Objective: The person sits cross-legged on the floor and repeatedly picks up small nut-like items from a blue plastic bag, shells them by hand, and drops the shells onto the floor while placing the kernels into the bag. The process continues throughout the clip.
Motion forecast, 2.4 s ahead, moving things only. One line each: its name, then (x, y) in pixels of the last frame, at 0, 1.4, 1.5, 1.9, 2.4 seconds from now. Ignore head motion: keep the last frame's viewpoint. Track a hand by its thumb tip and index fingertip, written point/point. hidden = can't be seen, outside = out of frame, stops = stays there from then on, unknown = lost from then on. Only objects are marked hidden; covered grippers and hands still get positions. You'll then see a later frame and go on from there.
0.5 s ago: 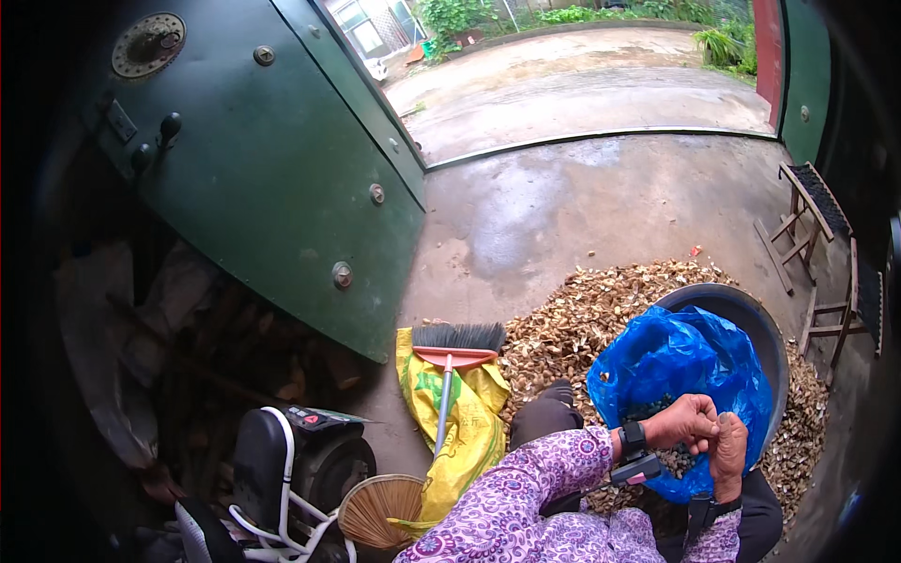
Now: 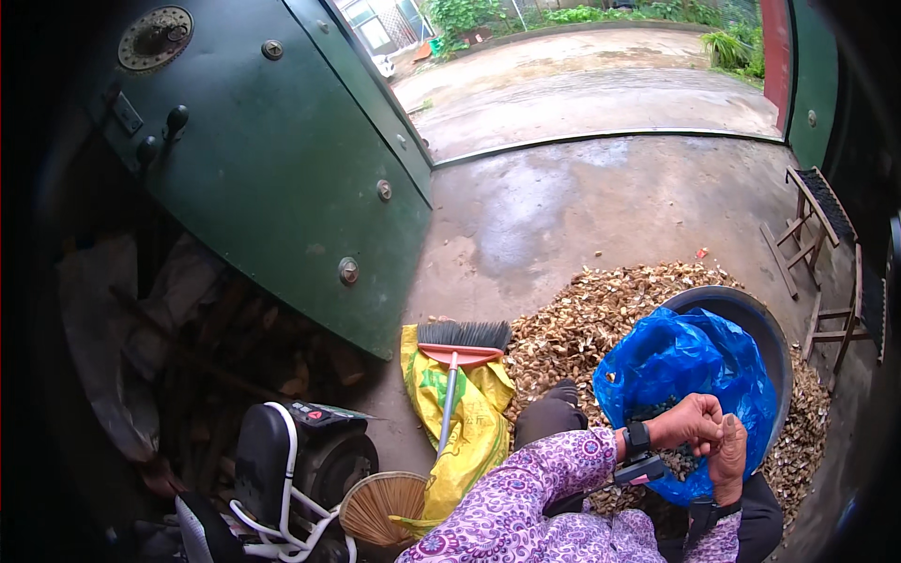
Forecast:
left hand: (723, 430)/(717, 424) (699, 420)/(698, 416) (699, 421)/(699, 415) (643, 471)/(648, 468) (689, 407)/(686, 407)
right hand: (731, 414)/(716, 427) (720, 419)/(723, 429) (718, 417)/(721, 427) (669, 472)/(667, 472) (682, 436)/(683, 429)

